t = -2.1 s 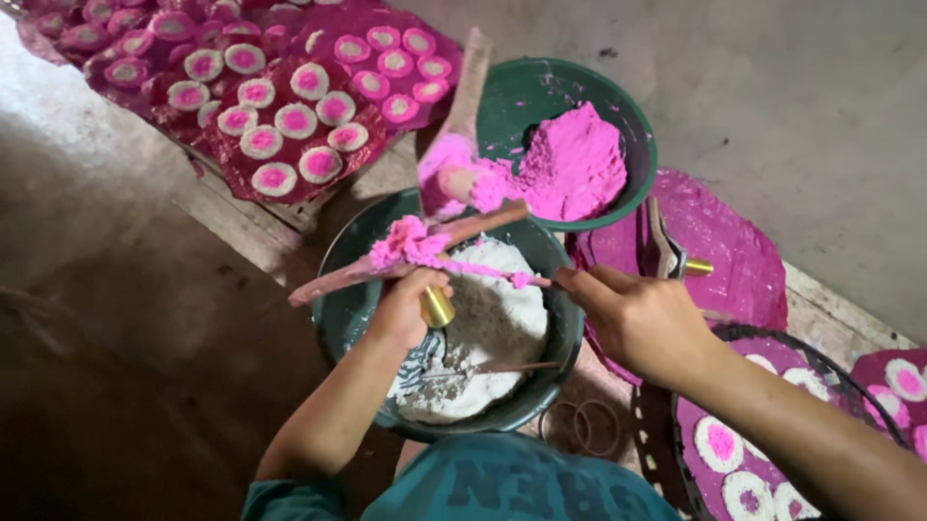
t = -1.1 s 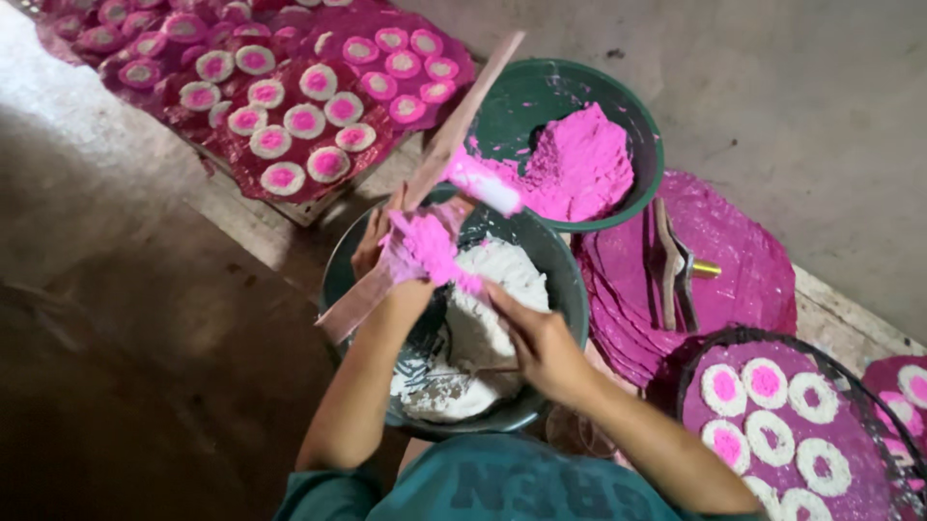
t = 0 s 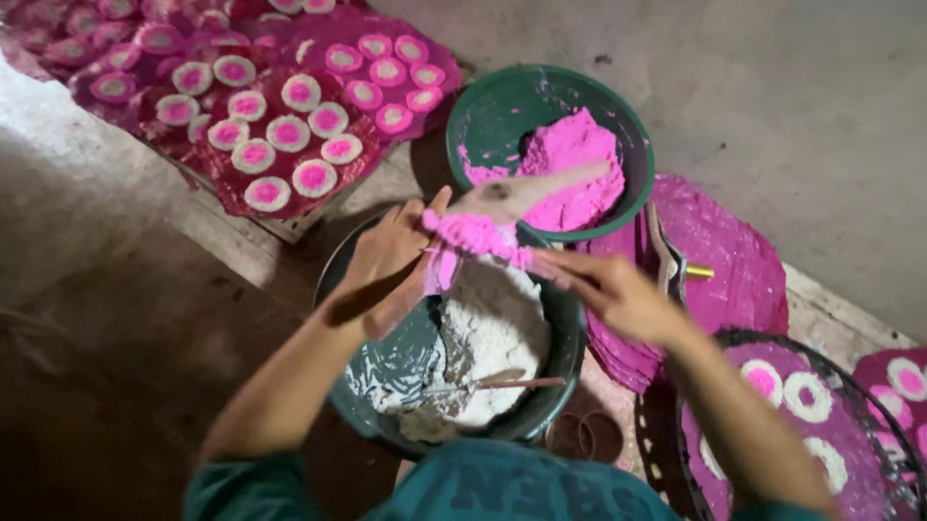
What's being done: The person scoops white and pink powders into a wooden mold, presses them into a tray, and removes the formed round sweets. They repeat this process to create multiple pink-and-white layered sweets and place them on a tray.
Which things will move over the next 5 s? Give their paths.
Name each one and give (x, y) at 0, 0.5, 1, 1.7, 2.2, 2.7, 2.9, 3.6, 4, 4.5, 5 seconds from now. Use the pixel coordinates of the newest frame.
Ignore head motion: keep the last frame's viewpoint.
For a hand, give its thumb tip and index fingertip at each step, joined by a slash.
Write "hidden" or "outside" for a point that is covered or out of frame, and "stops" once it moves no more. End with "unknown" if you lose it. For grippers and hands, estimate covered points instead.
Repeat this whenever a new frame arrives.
wooden dough press with brass nozzle and pink dough: (466, 239) (353, 175) (519, 367) (718, 481) outside outside outside (821, 515) outside outside outside
wooden-handled spatula with pink dough: (521, 258) (563, 175) (541, 229) stops
black perforated round tray: (794, 434) (794, 434) (794, 434) (794, 434) (758, 459) outside stops
left hand: (433, 237)/(439, 188) (373, 224)/(378, 215) (545, 403)/(546, 362) (659, 485)/(678, 430) (615, 461)/(602, 408) (760, 414)/(769, 398) (818, 435)/(870, 429) (746, 393)/(771, 408) (793, 419)/(817, 424) (780, 428)/(798, 441) (846, 429)/(864, 434)
right hand: (556, 284)/(533, 254) (557, 189)/(552, 155) (656, 397)/(677, 303) outside/(713, 520) outside outside outside outside outside outside outside

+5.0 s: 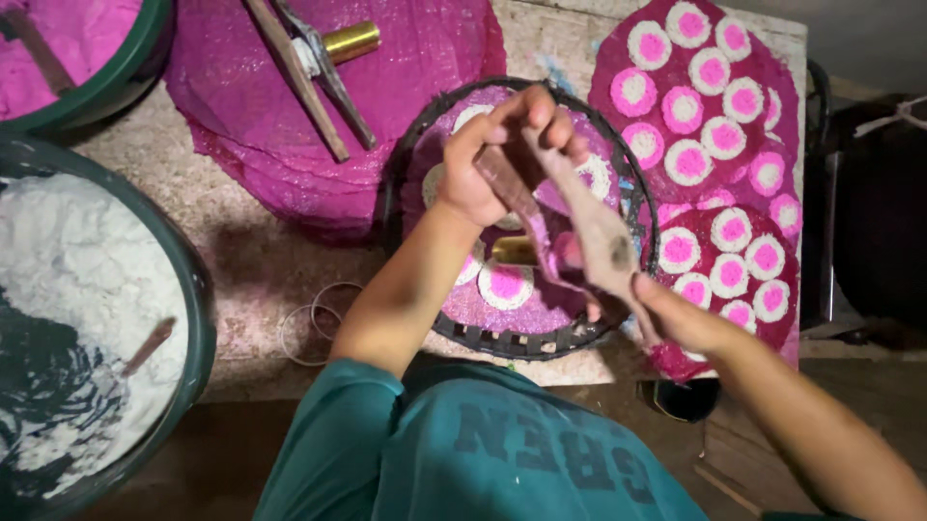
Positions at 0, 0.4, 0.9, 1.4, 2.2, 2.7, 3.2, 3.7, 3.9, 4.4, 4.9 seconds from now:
wooden dough press with brass nozzle and pink dough: (577, 243) (552, 214) (559, 227) (576, 230) (600, 187) (559, 176) outside outside stops
pink mesh sheet with eight white-ringed sweets: (519, 217) (519, 217) (519, 217) (519, 217) (519, 217) (519, 217) (519, 217) (519, 217) (519, 217) (467, 223) (456, 198)
left hand: (499, 134)/(522, 130) (465, 98)/(486, 113) (479, 113)/(500, 121) (507, 121)/(521, 137) (518, 63)/(535, 88) (468, 24)/(513, 59) (279, 251)/(297, 235) (317, 235)/(318, 219) (321, 233)/(321, 210) (346, 214)/(342, 192) (358, 191)/(354, 188)
right hand: (636, 271)/(592, 274) (601, 244)/(591, 271) (612, 255)/(586, 286) (621, 262)/(605, 284) (644, 218)/(627, 244) (605, 201)/(582, 221) (411, 19)/(445, 5) (447, 143)/(465, 102) (600, 231)/(615, 216) (562, 250)/(577, 242) (565, 226)/(573, 226)

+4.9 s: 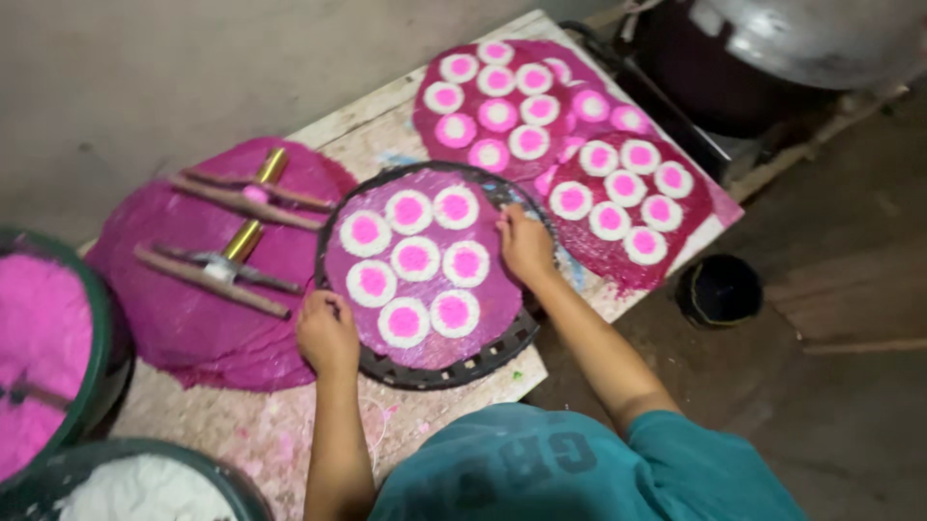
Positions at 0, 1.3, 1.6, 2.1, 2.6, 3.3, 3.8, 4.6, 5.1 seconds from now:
pink mesh sheet with eight white-ringed sweets: (417, 263) (545, 229) (630, 195) (606, 196) (566, 231) stops
left hand: (339, 300)/(335, 300) (515, 207)/(514, 178) (619, 162)/(625, 137) (653, 150)/(643, 127) (772, 142)/(762, 116) outside outside outside outside
right hand: (499, 222)/(505, 218) (689, 166)/(687, 163) (804, 177)/(802, 172) (841, 222)/(844, 213) outside unknown

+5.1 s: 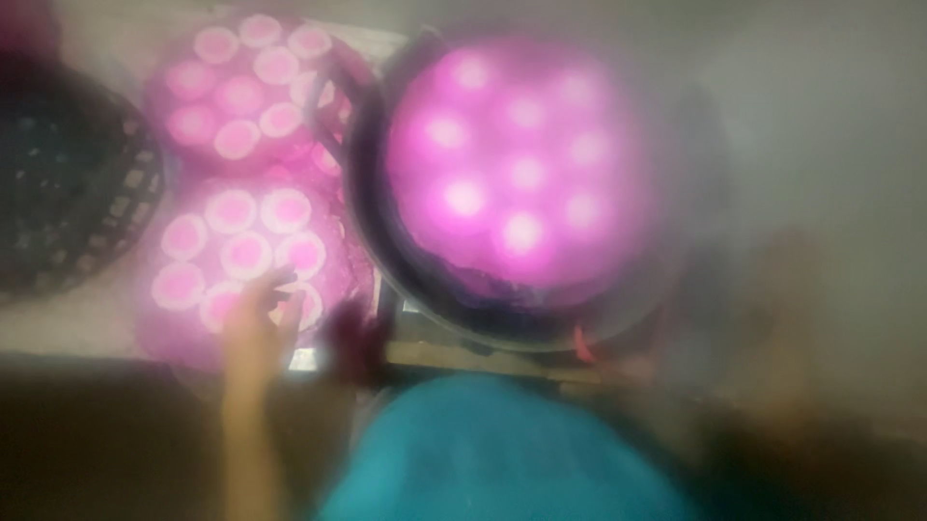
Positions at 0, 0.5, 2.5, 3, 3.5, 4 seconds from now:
stack of steamer trays with string handles and pink sweets: (521, 166) (521, 166) outside outside outside outside
left hand: (301, 297)/(288, 272) (276, 137)/(312, 131) unknown
right hand: (661, 325)/(632, 317) (694, 419)/(652, 391) outside outside outside outside

